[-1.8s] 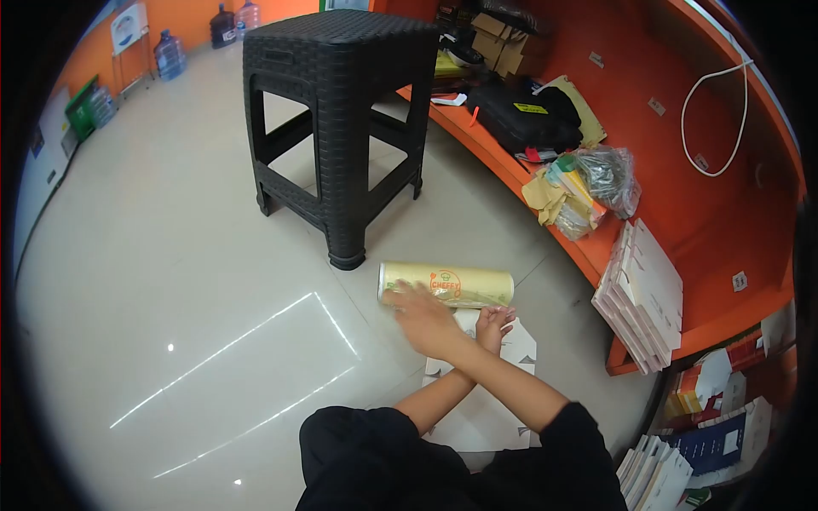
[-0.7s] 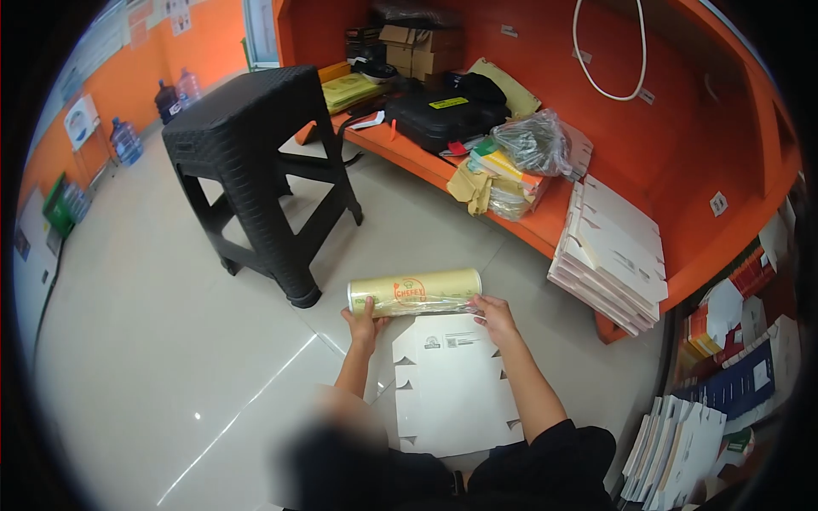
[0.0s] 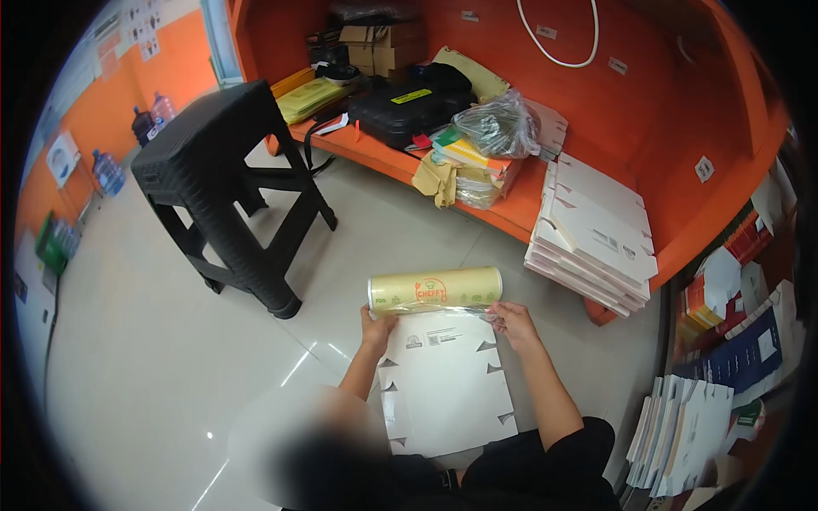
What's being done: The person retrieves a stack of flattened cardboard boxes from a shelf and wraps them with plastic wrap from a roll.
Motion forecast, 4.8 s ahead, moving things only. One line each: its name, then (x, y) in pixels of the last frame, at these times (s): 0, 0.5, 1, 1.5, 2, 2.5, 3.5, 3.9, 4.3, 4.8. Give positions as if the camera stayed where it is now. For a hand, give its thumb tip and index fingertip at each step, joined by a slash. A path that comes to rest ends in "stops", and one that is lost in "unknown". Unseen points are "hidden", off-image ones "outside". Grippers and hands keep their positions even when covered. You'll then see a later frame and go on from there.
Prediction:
yellow plastic wrap roll: (435, 290) (437, 289) (443, 300) (440, 291) (437, 296) (430, 287) (438, 253) (439, 255) (442, 260) (424, 252)
left hand: (389, 307)/(374, 302) (384, 319)/(382, 320) (385, 336)/(386, 337) (377, 300)/(379, 301) (372, 303)/(376, 303) (365, 289)/(372, 290) (420, 317)/(425, 316) (401, 327)/(413, 332) (443, 245)/(421, 238) (386, 249)/(388, 247)
right hand: (493, 301)/(488, 307) (494, 309)/(488, 315) (501, 323)/(496, 327) (495, 277)/(493, 281) (499, 273)/(493, 277) (491, 267)/(488, 271) (446, 204)/(451, 207) (439, 207)/(440, 214) (418, 225)/(421, 226) (425, 238)/(431, 205)

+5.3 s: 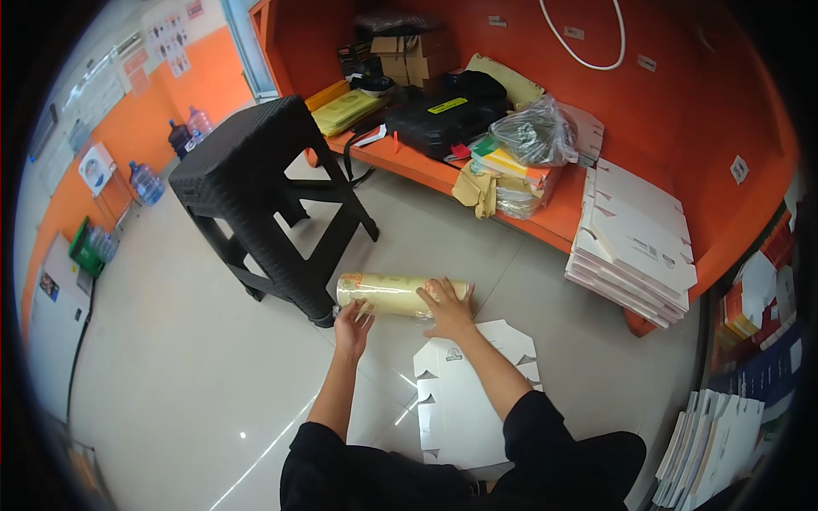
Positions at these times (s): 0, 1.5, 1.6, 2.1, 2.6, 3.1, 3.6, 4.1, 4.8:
yellow plastic wrap roll: (403, 296) (460, 300) (463, 301) (465, 301) (468, 303) (473, 326) (470, 303) (471, 304) (471, 309)
left hand: (353, 297)/(359, 295) (424, 320)/(436, 315) (430, 323)/(442, 319) (426, 348)/(435, 348) (423, 372)/(432, 375) (422, 364)/(433, 367) (413, 330)/(424, 331) (408, 246)/(417, 245) (387, 170)/(401, 172)
right hand: (430, 334)/(423, 289) (523, 279)/(520, 281) (529, 282)/(529, 286) (516, 319)/(517, 326) (533, 333)/(534, 336) (534, 341)/(534, 345) (535, 306)/(532, 307) (532, 247)/(531, 242) (569, 186)/(565, 178)

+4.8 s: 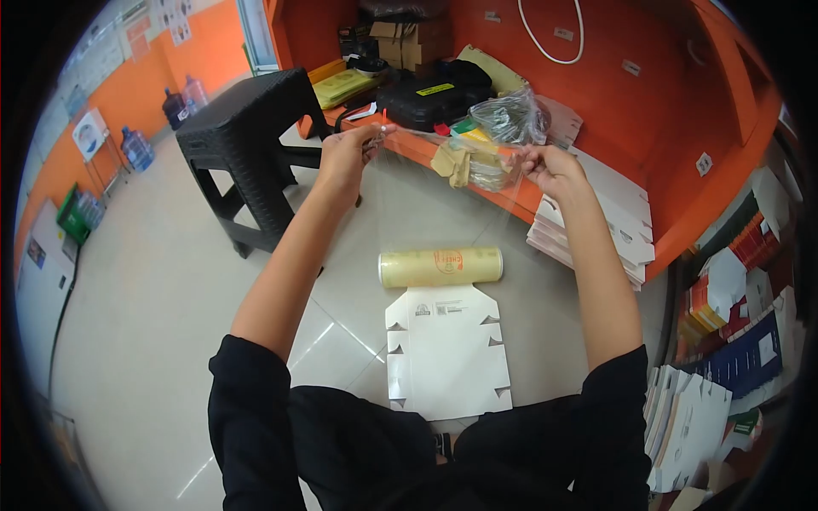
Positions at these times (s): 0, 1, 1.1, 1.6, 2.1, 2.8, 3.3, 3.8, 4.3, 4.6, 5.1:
left hand: (376, 125)/(386, 128) (389, 448)/(397, 455) (386, 434)/(388, 445) (408, 415)/(410, 426) (403, 416)/(413, 424) (388, 289)/(403, 306) (401, 120)/(400, 131) (388, 139)/(372, 160) (394, 129)/(396, 142) (386, 87)/(388, 93) (394, 47)/(396, 49)
right hand: (526, 154)/(523, 147) (549, 396)/(542, 386) (540, 404)/(535, 393) (524, 422)/(525, 412) (527, 422)/(520, 413) (572, 302)/(567, 291) (571, 138)/(563, 127) (597, 169)/(585, 158) (577, 159)/(569, 150) (544, 101)/(538, 95) (543, 63)/(538, 55)

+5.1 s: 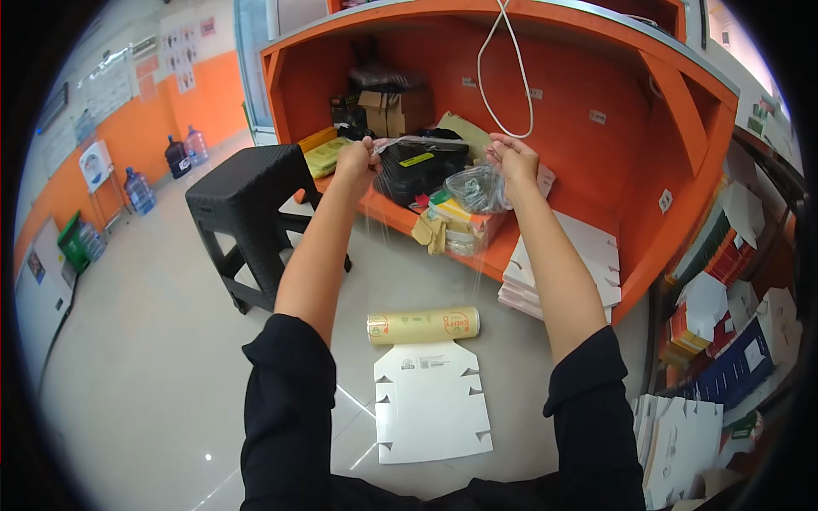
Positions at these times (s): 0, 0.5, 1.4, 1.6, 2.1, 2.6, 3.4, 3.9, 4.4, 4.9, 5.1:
left hand: (369, 141)/(370, 144) (378, 455)/(391, 468) (392, 490)/(381, 468) (390, 483)/(394, 484) (383, 474)/(386, 475) (391, 460)/(394, 466) (383, 461)/(373, 461) (379, 456)/(375, 460) (380, 456)/(386, 464) (372, 452)/(370, 462) (372, 451)/(370, 461)
right hand: (495, 143)/(491, 136) (526, 444)/(520, 439) (488, 475)/(492, 461) (488, 476)/(489, 472) (481, 470)/(482, 467) (484, 454)/(482, 459) (487, 455)/(491, 450) (487, 451)/(491, 447) (485, 450)/(483, 451) (475, 457)/(482, 454) (475, 456)/(484, 453)

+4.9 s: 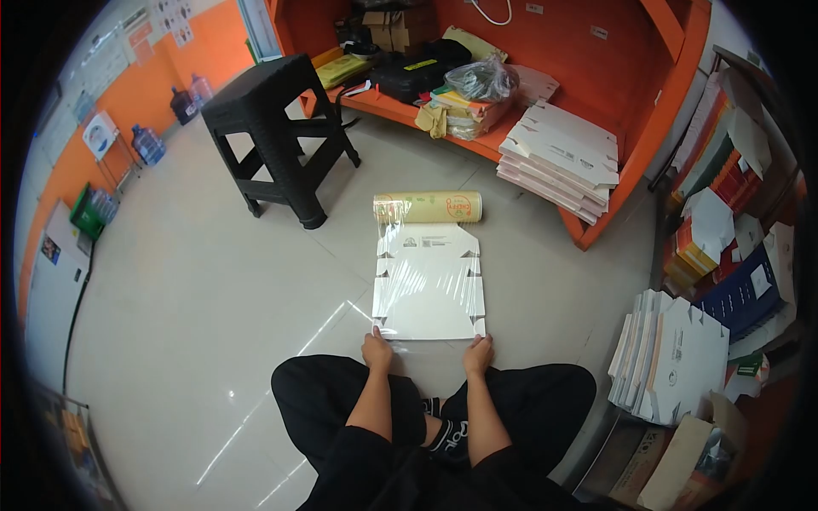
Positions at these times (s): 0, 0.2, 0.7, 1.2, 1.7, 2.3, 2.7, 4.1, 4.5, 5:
left hand: (374, 325)/(373, 339) (375, 324)/(373, 338) (371, 324)/(372, 334) (367, 324)/(375, 327) (362, 322)/(373, 319) (359, 321)/(371, 319) (360, 321)/(370, 320) (362, 325)/(373, 327) (360, 320)/(369, 318) (362, 321)/(363, 314)
right hand: (477, 335)/(484, 334) (477, 335)/(486, 334) (481, 332)/(486, 330) (483, 333)/(487, 332) (482, 333)/(489, 326) (486, 334)/(483, 328) (476, 340)/(475, 336) (488, 318)/(495, 312) (488, 318)/(489, 315) (488, 317)/(486, 315)

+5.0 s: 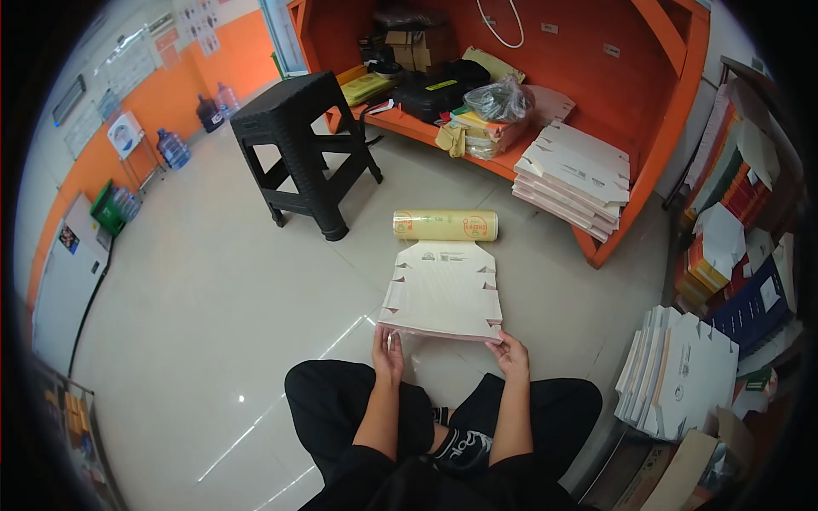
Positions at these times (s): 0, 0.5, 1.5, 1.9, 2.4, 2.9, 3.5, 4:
stack of flattened white boxes: (442, 290) (443, 290) (445, 295) (444, 305) (443, 311) (445, 322) (435, 375) (424, 363)
left hand: (378, 328)/(379, 322) (389, 332)/(379, 323) (386, 308)/(395, 318) (385, 319)/(395, 326) (382, 324)/(393, 328) (375, 326)/(387, 330) (329, 384)/(350, 391) (291, 392)/(322, 394)
right hand: (499, 330)/(498, 329) (499, 331)/(497, 329) (501, 313)/(495, 319) (500, 323)/(496, 324) (499, 330)/(495, 332) (512, 328)/(505, 331) (549, 400)/(528, 393) (600, 393)/(573, 388)

